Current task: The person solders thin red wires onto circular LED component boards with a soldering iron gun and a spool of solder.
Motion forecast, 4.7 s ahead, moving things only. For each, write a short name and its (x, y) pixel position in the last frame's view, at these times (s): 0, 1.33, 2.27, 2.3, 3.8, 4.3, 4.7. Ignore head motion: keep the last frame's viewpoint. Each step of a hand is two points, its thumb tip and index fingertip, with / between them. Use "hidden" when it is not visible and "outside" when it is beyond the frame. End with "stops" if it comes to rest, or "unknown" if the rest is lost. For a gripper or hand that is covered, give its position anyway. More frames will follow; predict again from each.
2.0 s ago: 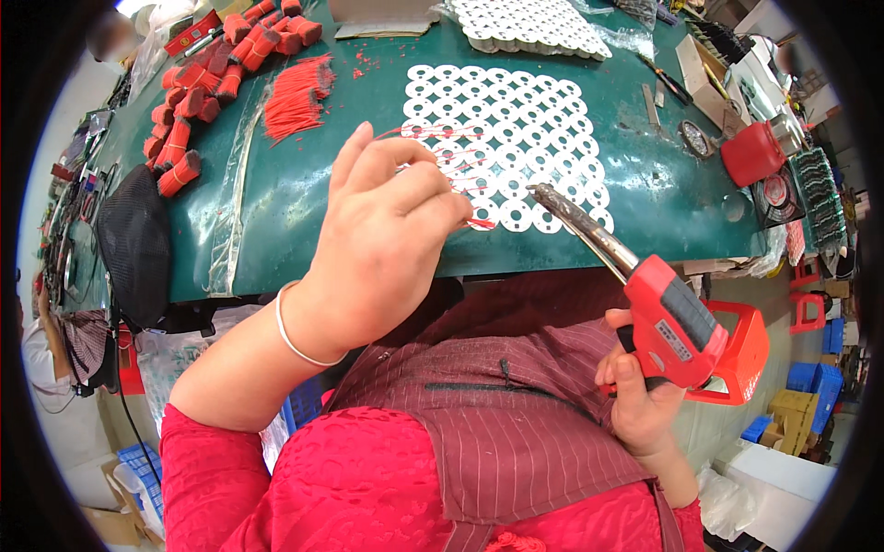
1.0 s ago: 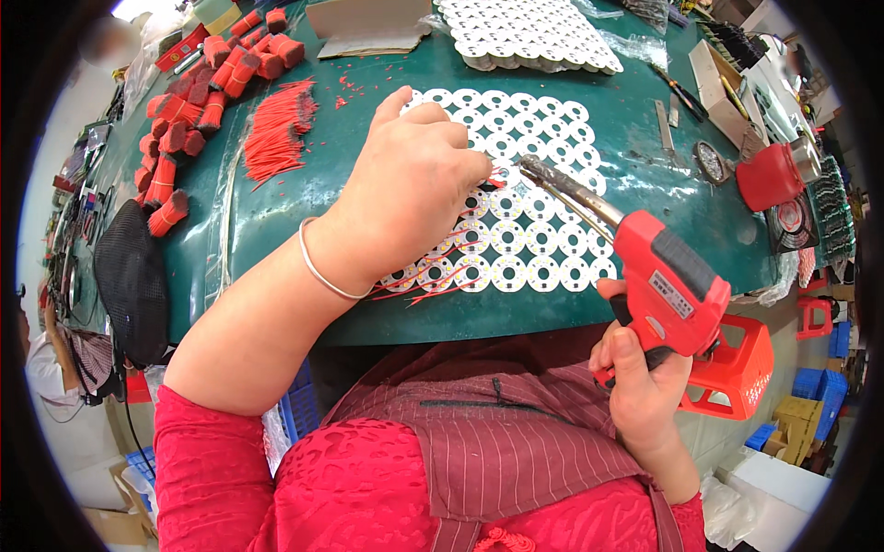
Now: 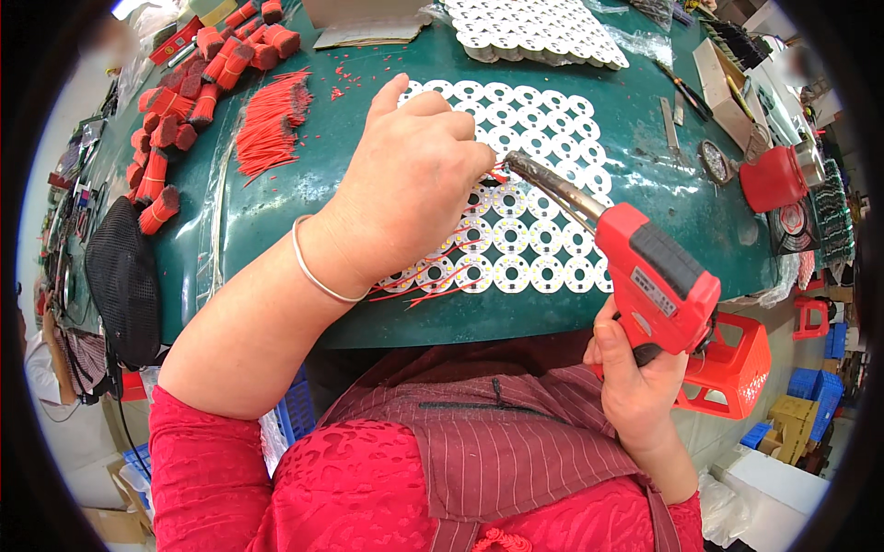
red soldering gun: (633, 248) (650, 269) (659, 274) (660, 274) (646, 297) (639, 291) (638, 292)
small bunch of thin red wires: (496, 175) (506, 188) (503, 187) (503, 187) (501, 207) stops
left hand: (470, 173)/(472, 169) (475, 181)/(489, 179) (477, 176)/(485, 175) (477, 175)/(486, 174) (476, 197)/(482, 199) stops
right hand: (595, 334)/(615, 288) (617, 340)/(623, 309) (621, 342)/(637, 293) (620, 343)/(637, 292) (605, 367)/(625, 316) (600, 362)/(620, 311) (599, 363)/(616, 319)

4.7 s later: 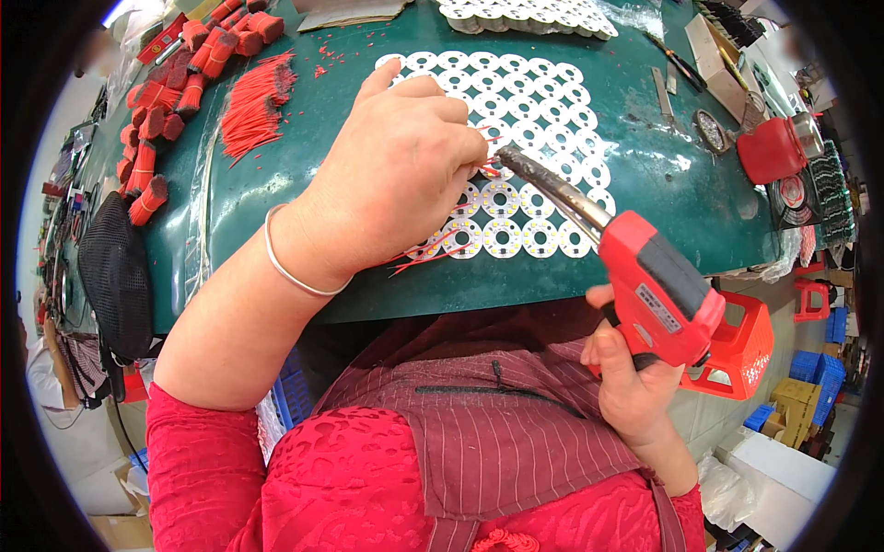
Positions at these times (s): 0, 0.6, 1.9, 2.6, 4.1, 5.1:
red soldering gun: (638, 258) (656, 269) (645, 277) (662, 289) (641, 299) (663, 317)
small bunch of thin red wires: (488, 171) (494, 165) (497, 180) (499, 181) hidden (502, 212)
left hand: (461, 161)/(469, 160) (467, 157)/(477, 155) (471, 172)/(479, 173) (475, 175)/(482, 174) unknown
right hand: (600, 334)/(616, 287) (615, 339)/(633, 283) (604, 346)/(620, 304) (613, 356)/(635, 303) (594, 372)/(610, 329) (615, 383)/(633, 327)

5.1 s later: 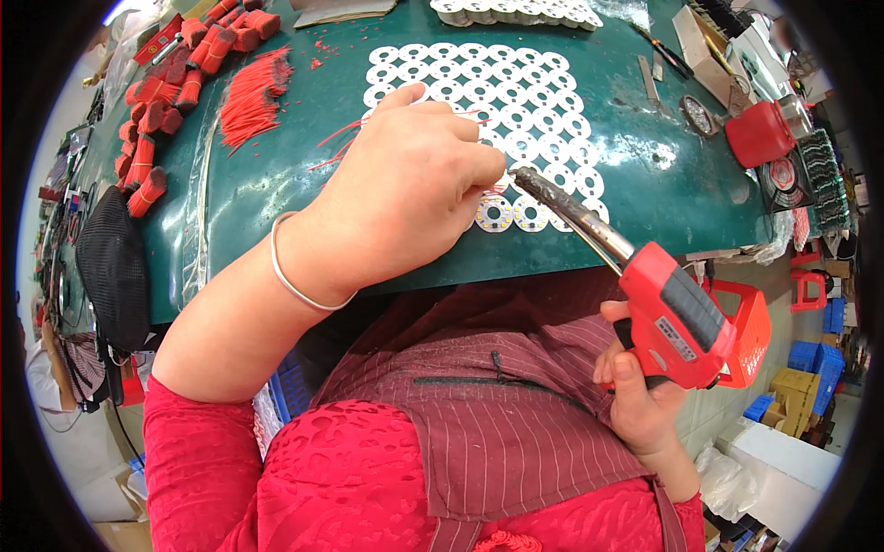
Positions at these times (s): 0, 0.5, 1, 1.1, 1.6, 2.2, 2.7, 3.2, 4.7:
red soldering gun: (658, 290) (650, 291) (646, 289) (645, 290) (657, 290) (660, 304) (652, 308) (645, 310) (653, 322)
small bunch of thin red wires: (495, 189) (493, 190) (493, 192) (494, 192) (493, 191) (490, 210) (485, 214) (483, 212) (496, 221)
left hand: (474, 184)/(473, 186) (473, 184)/(472, 188) (474, 184)/(475, 188) (473, 185)/(474, 189) (472, 186)/(472, 185) (460, 209)/(470, 208) (460, 212)/(462, 213) (456, 213)/(465, 215) (470, 227)/(482, 229)
right hand: (614, 356)/(629, 301) (608, 362)/(624, 313) (604, 356)/(615, 316) (599, 360)/(607, 327) (614, 357)/(630, 301) (616, 370)/(638, 309) (606, 374)/(623, 327) (600, 374)/(615, 328) (611, 388)/(619, 352)

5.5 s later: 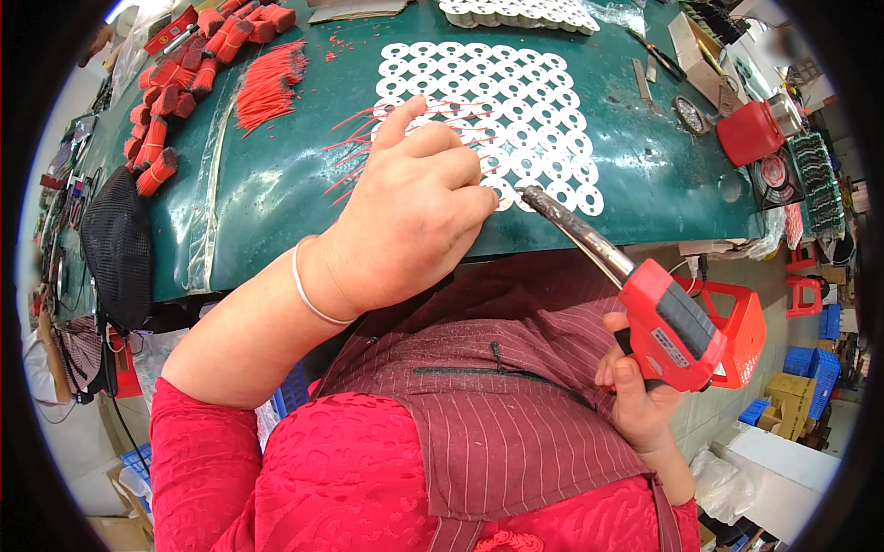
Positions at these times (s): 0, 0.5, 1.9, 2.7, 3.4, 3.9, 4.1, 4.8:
red soldering gun: (655, 302) (664, 304) (665, 302) (664, 299) (663, 298) (683, 266) (682, 244) (662, 201)
small bunch of thin red wires: hidden hidden (281, 100) (288, 108) (289, 105) (503, 114) (513, 124) (519, 127)
left hand: (474, 209)/(480, 207) (467, 207)/(475, 200) (259, 118)/(263, 119) (266, 126)/(276, 106) (255, 114)/(269, 100) (462, 111)/(486, 99) (480, 120)/(500, 109) (480, 124)/(503, 109)
right hand: (614, 364)/(626, 314) (629, 357)/(638, 312) (633, 357)/(640, 316) (628, 354)/(637, 317) (625, 353)/(643, 305) (649, 324)/(662, 275) (654, 300)/(666, 251) (636, 261)/(646, 213)

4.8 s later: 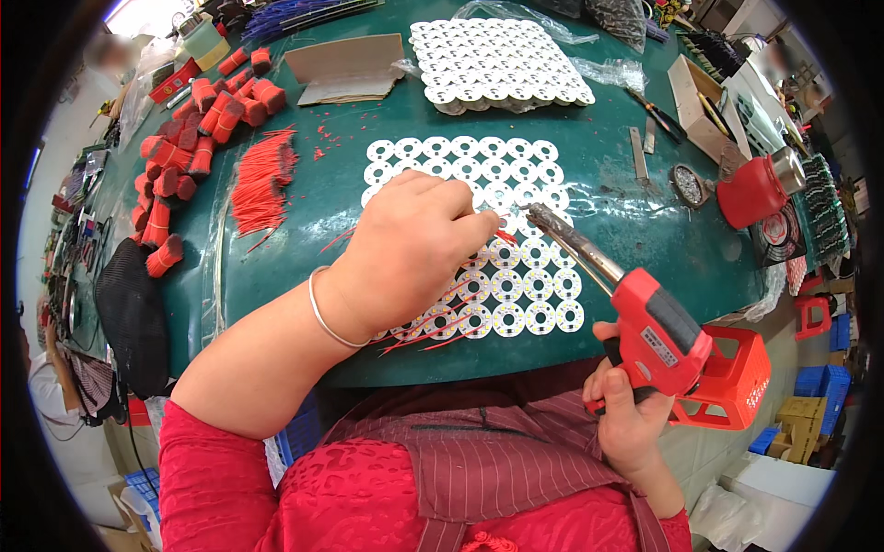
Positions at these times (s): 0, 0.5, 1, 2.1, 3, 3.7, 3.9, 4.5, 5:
red soldering gun: (644, 309) (631, 306) (620, 300) (633, 306) (639, 318) (626, 318) (622, 318) (633, 321) (637, 334)
right hand: (610, 372)/(627, 320) (600, 371)/(609, 332) (593, 363)/(595, 351) (595, 367)/(614, 320) (605, 375)/(620, 330) (594, 379)/(610, 335) (587, 379)/(606, 338) (596, 379)/(614, 336) (598, 391)/(620, 345)

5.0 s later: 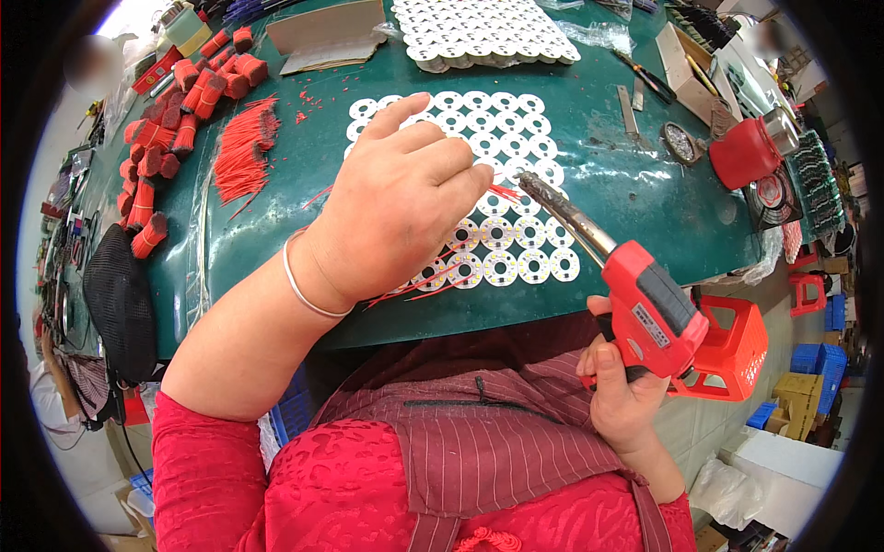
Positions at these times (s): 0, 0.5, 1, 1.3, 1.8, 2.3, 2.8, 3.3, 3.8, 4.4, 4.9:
red soldering gun: (637, 284) (628, 288) (618, 289) (616, 290) (630, 293) (644, 308) (639, 306) (633, 304) (625, 304) (628, 308) (640, 315)
small bunch of thin red wires: (503, 192) (494, 212) (492, 212) (493, 212) (492, 210) (508, 213) (503, 216) (502, 228) (498, 228) stops
left hand: (461, 187)/(485, 179) (459, 208)/(470, 203) (458, 209)/(469, 205) (460, 208)/(469, 205) (456, 206)/(469, 198) (470, 202)/(483, 198) (468, 213)/(484, 206) (463, 218)/(482, 215) (463, 215)/(483, 212) (464, 213)/(482, 211) (455, 216)/(476, 216)
right hand: (600, 346)/(619, 296) (587, 357)/(600, 323) (582, 355)/(599, 310) (578, 356)/(591, 322) (589, 358)/(608, 311) (605, 367)/(622, 318) unknown

